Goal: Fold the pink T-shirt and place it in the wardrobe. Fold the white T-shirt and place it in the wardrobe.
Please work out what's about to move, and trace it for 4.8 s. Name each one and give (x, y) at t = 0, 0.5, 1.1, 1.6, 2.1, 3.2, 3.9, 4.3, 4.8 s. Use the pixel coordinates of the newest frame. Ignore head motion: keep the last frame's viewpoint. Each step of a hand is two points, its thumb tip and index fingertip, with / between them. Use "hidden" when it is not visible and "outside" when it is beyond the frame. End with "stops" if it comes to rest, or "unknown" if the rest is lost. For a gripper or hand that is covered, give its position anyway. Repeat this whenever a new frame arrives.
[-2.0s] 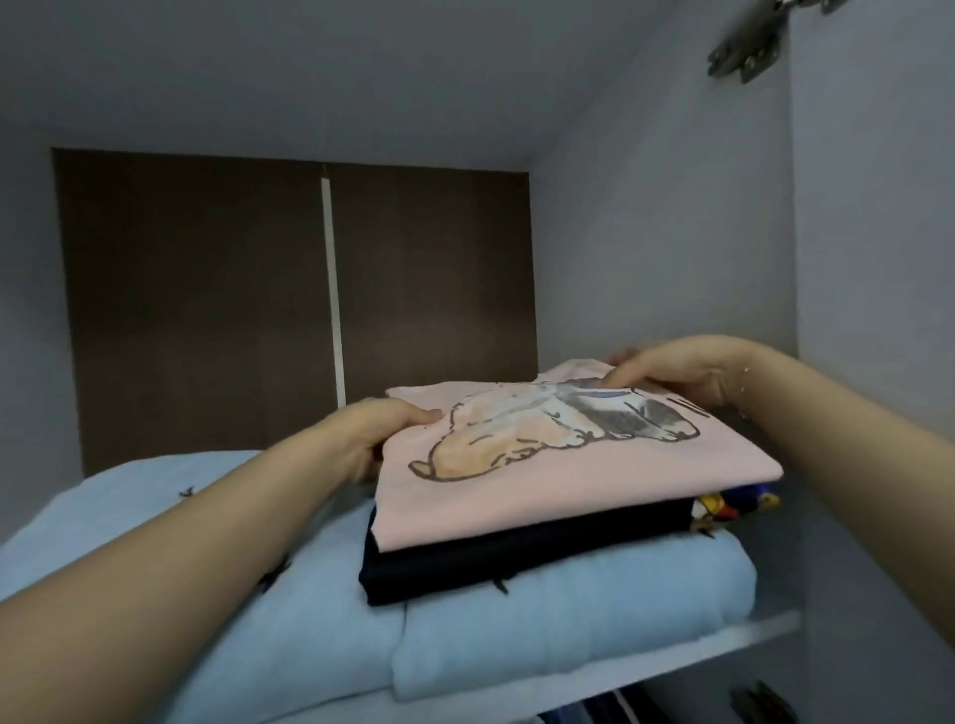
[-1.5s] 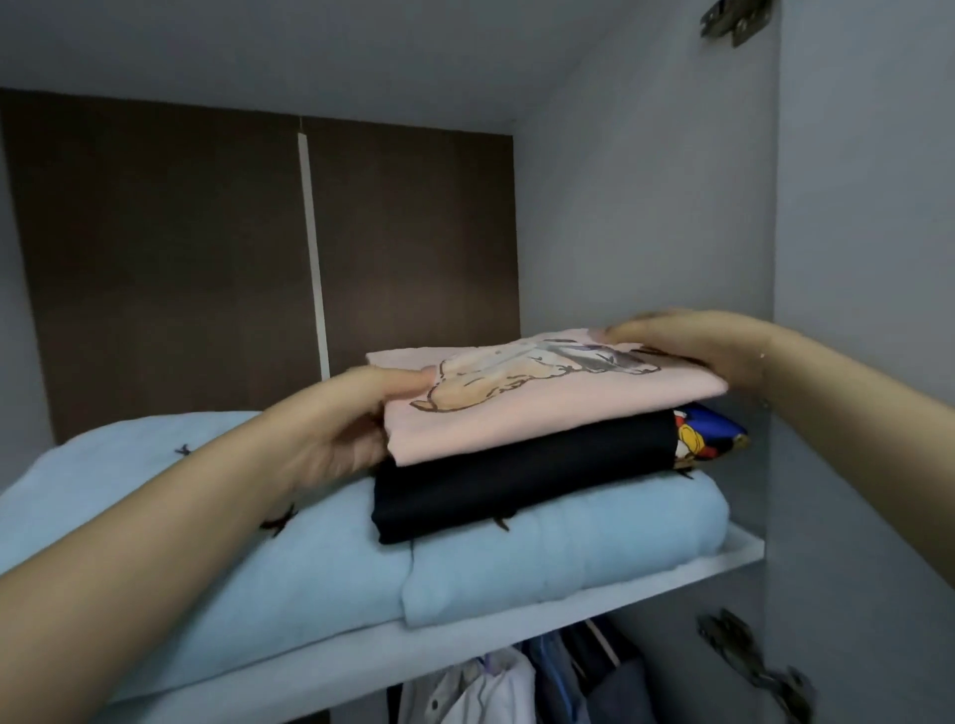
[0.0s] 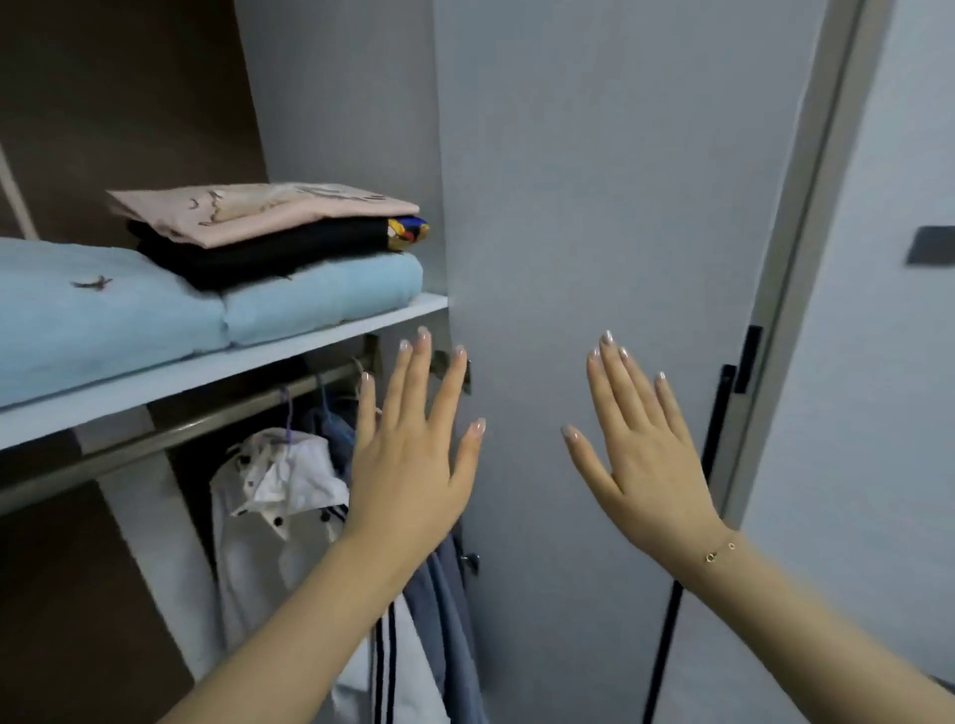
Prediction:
left hand: (473, 417)/(452, 349) outside unknown
right hand: (572, 424)/(595, 352) outside unknown

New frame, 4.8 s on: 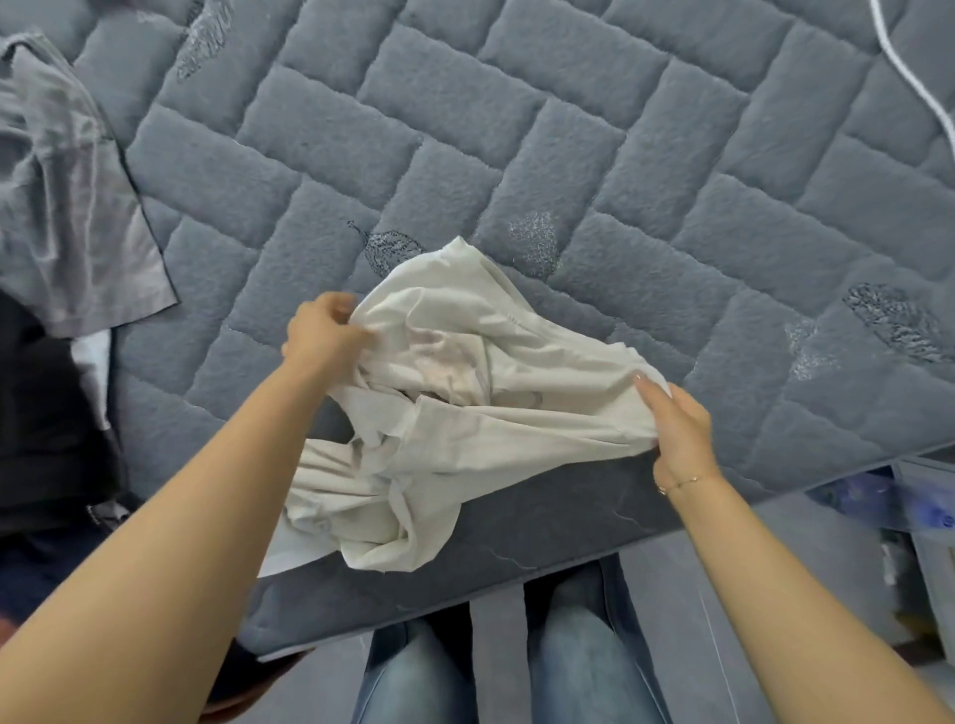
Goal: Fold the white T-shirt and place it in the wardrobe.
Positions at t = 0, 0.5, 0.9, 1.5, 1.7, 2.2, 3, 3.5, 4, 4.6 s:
white printed T-shirt: (455, 403) (483, 400) hidden hidden hidden hidden hidden hidden (826, 239) (794, 240)
left hand: (375, 327)/(361, 306) (468, 245)/(457, 269) unknown
right hand: (635, 374)/(631, 381) (736, 357)/(712, 346) unknown

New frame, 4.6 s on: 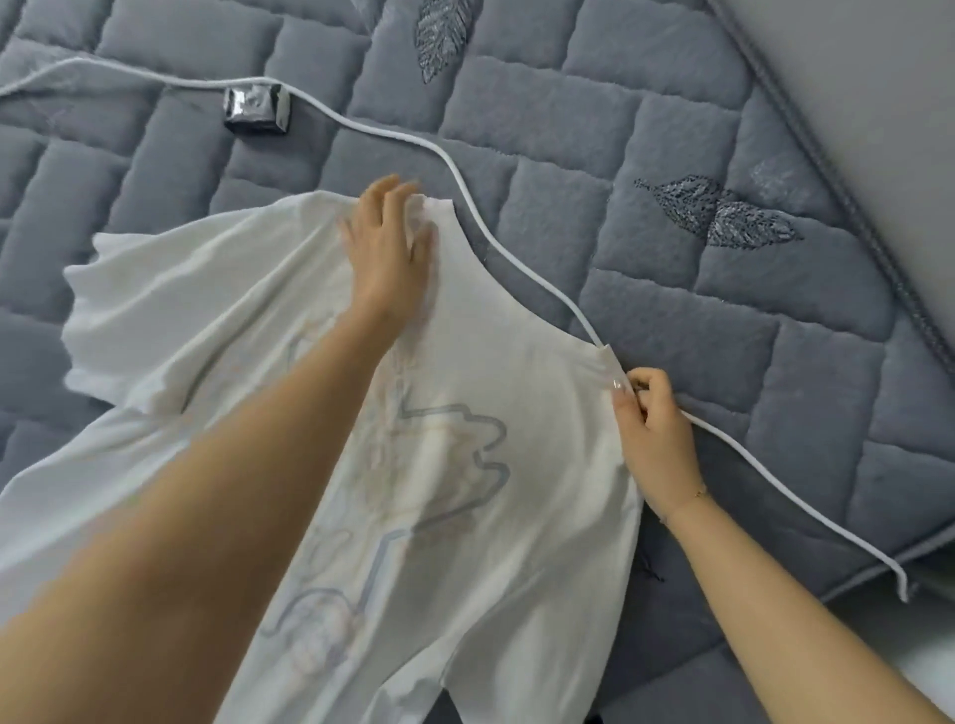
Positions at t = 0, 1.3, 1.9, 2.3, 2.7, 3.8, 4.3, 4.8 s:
white printed T-shirt: (380, 500) (291, 598) (293, 621) (230, 699) (155, 623) (161, 589) (146, 596) (155, 586)
left hand: (421, 228)/(413, 197) outside outside outside outside outside outside outside
right hand: (612, 384)/(615, 391) (599, 709)/(595, 650) (660, 719)/(649, 686) (623, 634)/(619, 629) (300, 410)/(305, 439) outside/(190, 692) (159, 686)/(182, 663) (217, 674)/(200, 654)

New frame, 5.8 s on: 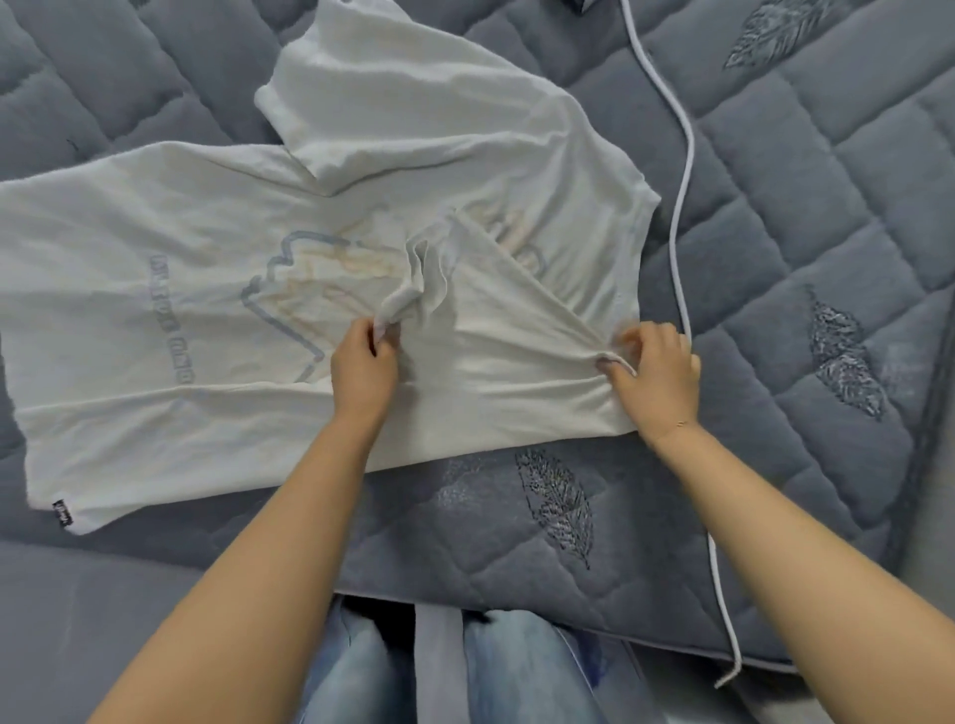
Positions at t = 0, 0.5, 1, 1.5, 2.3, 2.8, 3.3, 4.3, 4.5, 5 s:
white printed T-shirt: (336, 299) (335, 286) (342, 301) (337, 310) (315, 304) (266, 337) (290, 352) (360, 347) (349, 353) (368, 345)
left hand: (381, 332)/(383, 343) (374, 265)/(370, 277) (397, 434)/(412, 426) (442, 409)/(440, 358) (115, 200)/(96, 166) (64, 371)/(63, 360) (128, 378)/(145, 354) (389, 253)/(363, 239) (410, 280)/(410, 216) (490, 418)/(467, 393)
right hand: (604, 360)/(620, 347) (471, 235)/(487, 242) (553, 396)/(538, 386) (521, 426)/(506, 384) (310, 181)/(296, 130) (354, 331)/(348, 309) (330, 340)/(348, 314) (441, 154)/(456, 161) (508, 207)/(524, 204) (538, 372)/(559, 351)

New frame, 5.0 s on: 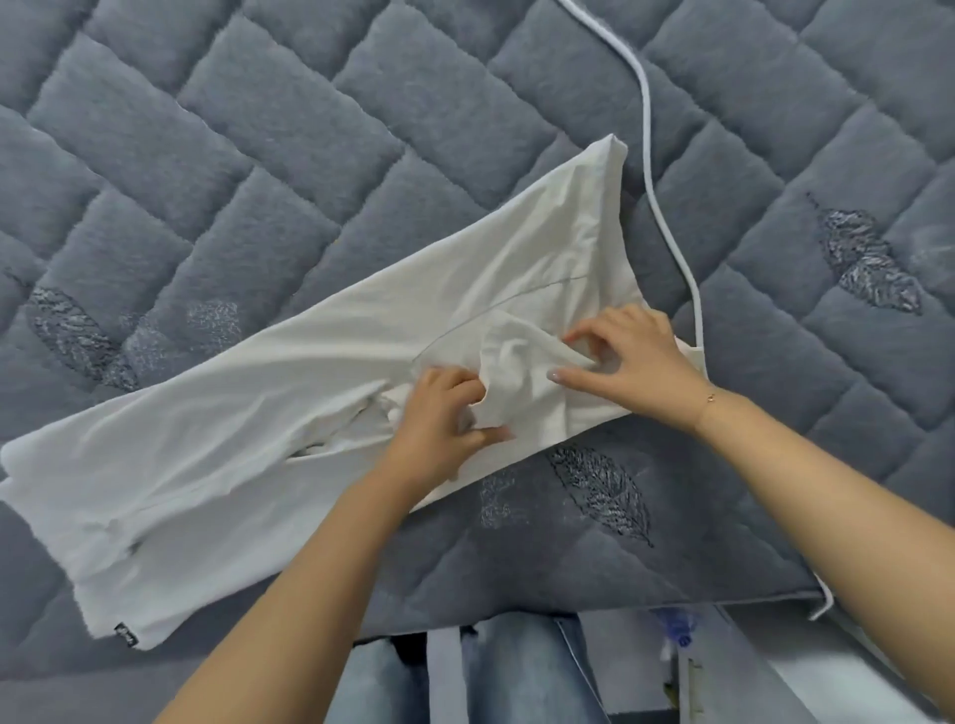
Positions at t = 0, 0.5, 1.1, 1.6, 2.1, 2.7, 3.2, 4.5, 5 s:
white printed T-shirt: (366, 396) (372, 397) (365, 389) (356, 388) (439, 404) (360, 418) (144, 508) (140, 522) (142, 516)
left hand: (511, 434)/(481, 412) (376, 322)/(385, 263) (354, 268)/(345, 252) (502, 340)/(496, 290) (587, 176)/(552, 160) (463, 168)/(481, 159) outside (116, 627)/(135, 632) (113, 653)/(122, 657)
right hand: (547, 375)/(563, 343) (571, 265)/(574, 246) (576, 133)/(560, 117) (555, 267)/(549, 219) (660, 418)/(657, 409) (577, 457)/(589, 466) (106, 670)/(91, 670) (33, 461)/(21, 441) outside

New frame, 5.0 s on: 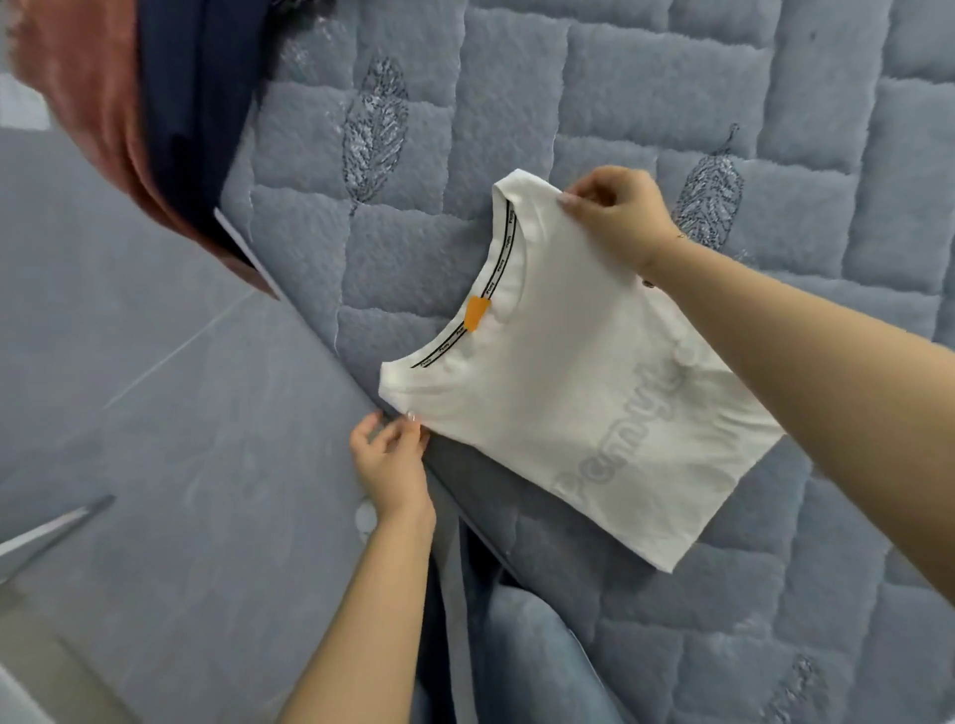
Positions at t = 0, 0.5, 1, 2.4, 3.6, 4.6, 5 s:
left hand: (415, 411)/(391, 408) (395, 362)/(403, 368) (418, 392)/(427, 402) unknown
right hand: (561, 199)/(564, 202) (547, 192)/(557, 206) (568, 211)/(589, 215) unknown

